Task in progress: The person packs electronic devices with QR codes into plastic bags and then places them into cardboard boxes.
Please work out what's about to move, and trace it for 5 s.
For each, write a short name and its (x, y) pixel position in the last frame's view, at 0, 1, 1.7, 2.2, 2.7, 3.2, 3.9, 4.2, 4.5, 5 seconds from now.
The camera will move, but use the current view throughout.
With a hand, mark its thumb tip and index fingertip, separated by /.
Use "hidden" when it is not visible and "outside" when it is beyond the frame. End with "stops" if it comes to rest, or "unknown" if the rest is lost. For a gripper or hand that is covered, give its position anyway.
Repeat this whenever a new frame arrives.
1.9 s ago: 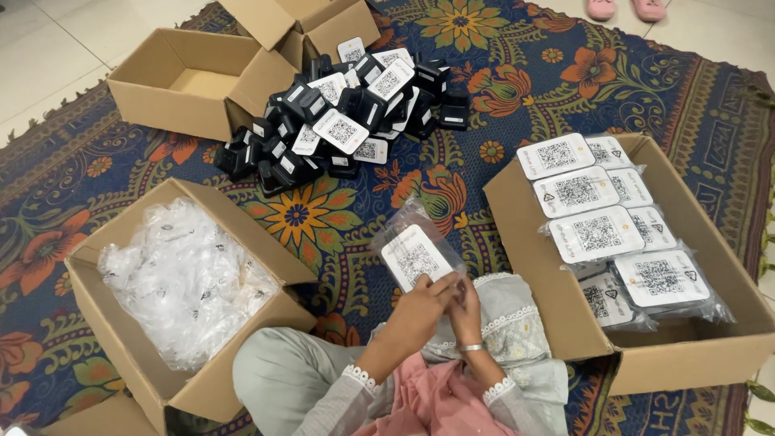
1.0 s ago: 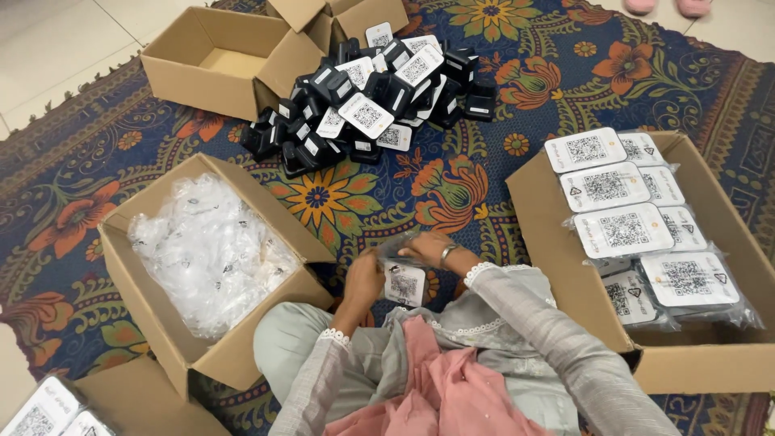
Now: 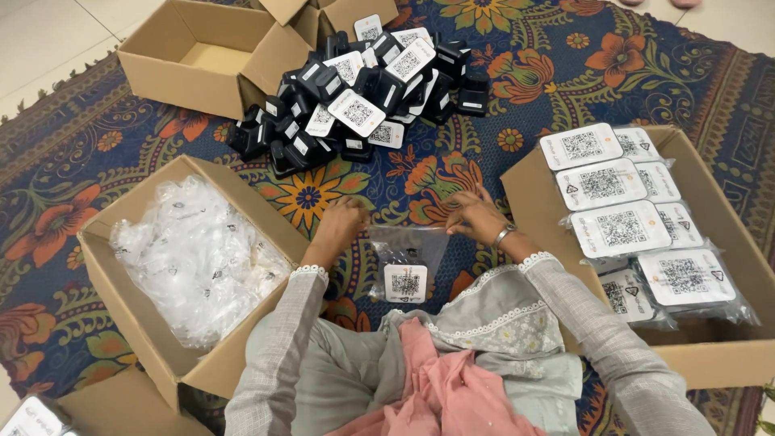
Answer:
QR code device in clear bag: (406, 277) (402, 286) (412, 279) (402, 268) (456, 260) (654, 289) (645, 284) (646, 282) (660, 280) (670, 298)
left hand: (363, 226)/(364, 222) (395, 247)/(398, 254) (416, 260)/(412, 252) (391, 235)/(380, 241) (432, 223)/(439, 234) (634, 277)/(636, 272) (591, 286)/(587, 270) (587, 275)/(569, 257) (589, 276)/(566, 258) (452, 261)/(450, 253)
right hand: (450, 237)/(451, 232) (413, 260)/(413, 249) (412, 255)/(413, 251) (404, 265)/(408, 246) (477, 259)/(471, 238) (672, 317)/(685, 310) (643, 296)/(696, 313) (630, 285)/(692, 288) (631, 287)/(689, 286) (586, 297)/(625, 283)

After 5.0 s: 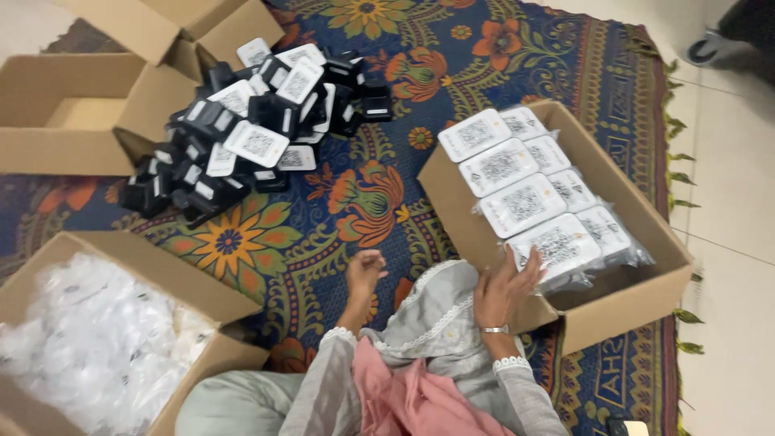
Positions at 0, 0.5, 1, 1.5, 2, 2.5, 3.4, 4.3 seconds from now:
QR code device in clear bag: (553, 251) (520, 246) stops
clear plastic bag: hidden (192, 311) (212, 307) (197, 299) (241, 245) (291, 221) (300, 209) (281, 197)
left hand: (381, 259)/(379, 252) (195, 318)/(167, 312) (217, 319)/(216, 320) (192, 312)/(191, 310) (217, 238)/(208, 236) (268, 212)/(267, 213) (274, 219)/(268, 195) (276, 216)/(244, 180)
right hand: (492, 266)/(518, 246) (207, 318)/(200, 309) (206, 315)/(214, 313) (198, 319)/(209, 316) (249, 267)/(259, 229) (311, 196)/(307, 199) (339, 155)/(340, 149) (330, 205)/(327, 215)

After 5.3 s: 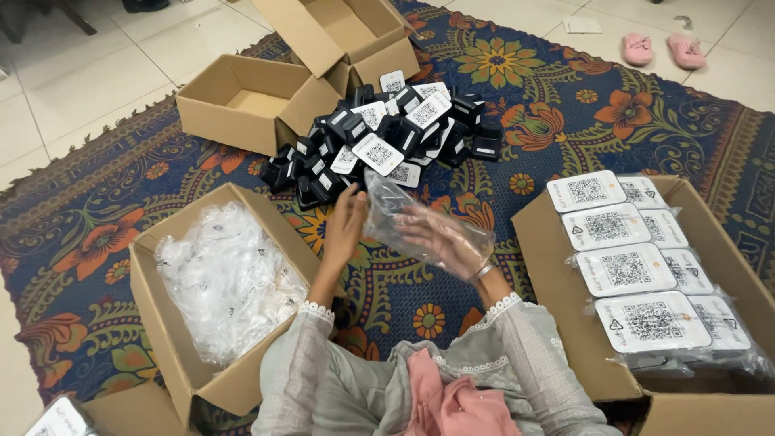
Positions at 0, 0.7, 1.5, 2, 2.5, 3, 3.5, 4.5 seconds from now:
black device with white QR face: (378, 154) (378, 154) (378, 154) (378, 154) (378, 154) (380, 163) (380, 195) (437, 270)
clear plastic bag: (418, 224) (435, 253) (405, 242) (380, 245) (377, 256) (357, 250) (344, 255) (403, 282)
left hand: (361, 197)/(355, 185) (387, 202)/(389, 215) (353, 205)/(346, 203) (434, 257)/(416, 226) (377, 262)/(387, 250) (364, 264)/(368, 260) (357, 274)/(365, 257) (387, 262)/(412, 236)
right hand: (428, 220)/(407, 206) (420, 234)/(399, 219) (484, 210)/(441, 204) (458, 217)/(421, 220) (436, 235)/(421, 250) (392, 183)/(390, 187) (395, 217)/(391, 217) (463, 288)/(450, 278)

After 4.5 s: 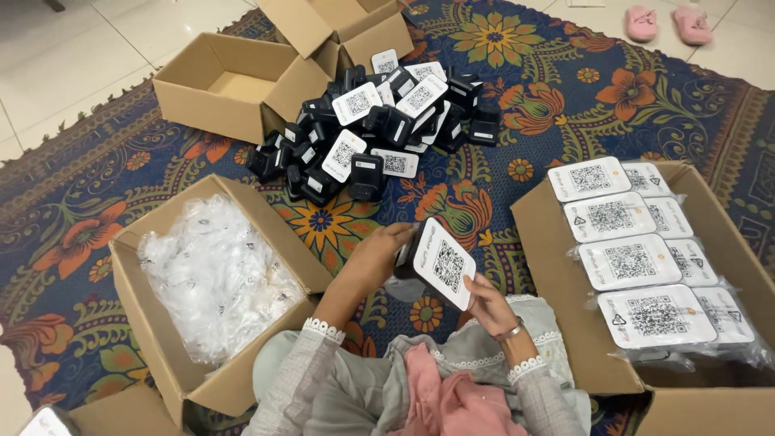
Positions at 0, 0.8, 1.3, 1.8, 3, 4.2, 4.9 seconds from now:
black device with white QR face: (441, 263) (434, 251) (414, 299) (407, 305) (405, 297) (408, 278) (616, 162)
clear plastic bag: (406, 276) (442, 251) (414, 287) (407, 283) (404, 281) (408, 281) (613, 166)
left hand: (389, 255)/(414, 228) (445, 291)/(467, 256) (414, 273)/(415, 263) (377, 273)/(399, 250) (381, 260)/(391, 255) (398, 268)/(386, 271) (561, 182)/(564, 181)
right hand: (467, 279)/(453, 269) (453, 277)/(461, 259) (421, 279)/(421, 272) (437, 263)/(416, 265) (428, 263)/(423, 259) (429, 266)/(427, 267) (618, 187)/(657, 173)

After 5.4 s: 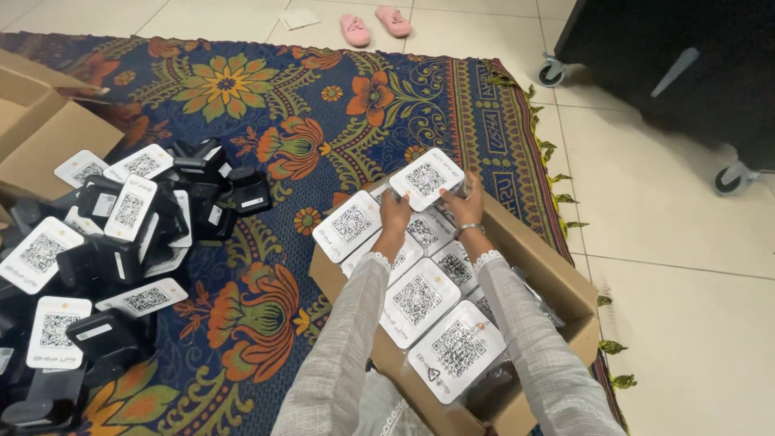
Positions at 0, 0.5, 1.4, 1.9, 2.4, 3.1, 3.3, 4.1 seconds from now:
clear plastic bag: hidden hidden hidden outside outside (225, 383) (220, 383) (216, 398)
left hand: (408, 196)/(401, 191) (400, 209)/(399, 196) outside outside outside (164, 411)/(171, 398) (144, 427)/(149, 416) outside/(132, 413)
right hand: (441, 191)/(466, 171) (431, 196)/(457, 180) outside outside outside (276, 391)/(259, 391) (305, 356)/(284, 362) (300, 376)/(267, 379)

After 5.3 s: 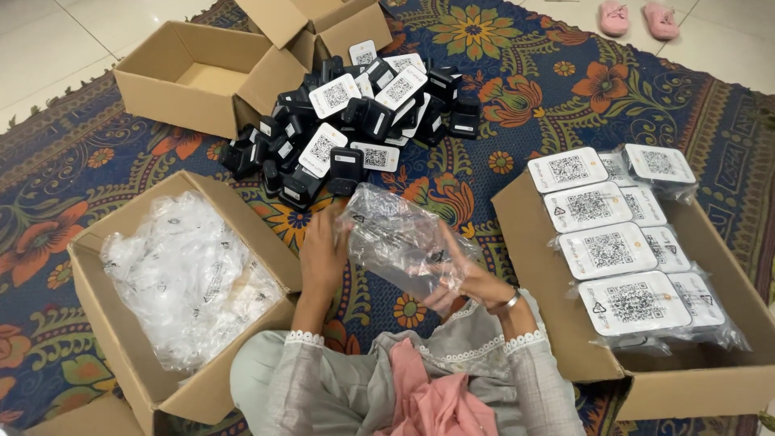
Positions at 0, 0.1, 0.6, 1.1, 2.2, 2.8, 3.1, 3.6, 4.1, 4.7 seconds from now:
clear plastic bag: (402, 245) (400, 242) (390, 265) (351, 244) (362, 254) (387, 239) (393, 255) (381, 228) (379, 233) (379, 263)
black device with white QR face: (345, 171) (345, 171) (345, 171) (345, 171) (395, 229) (432, 257) (435, 254) (435, 249) (397, 247) (373, 267)
left hand: (351, 223)/(339, 209) (376, 231)/(348, 207) (375, 260)/(379, 247) (324, 245)/(332, 235) (341, 260)/(342, 240) (373, 253)/(389, 218) (382, 245)/(412, 210) (404, 260)/(425, 217) (410, 262)/(429, 220) (403, 272)/(408, 228)
right hand: (447, 284)/(444, 224) (429, 278)/(440, 221) (415, 274)/(395, 259) (396, 213)/(392, 210) (415, 241)/(437, 223) (468, 261)/(455, 253) (466, 254)/(462, 237) (455, 248)/(456, 240) (425, 253)/(430, 245) (392, 266)/(395, 251)

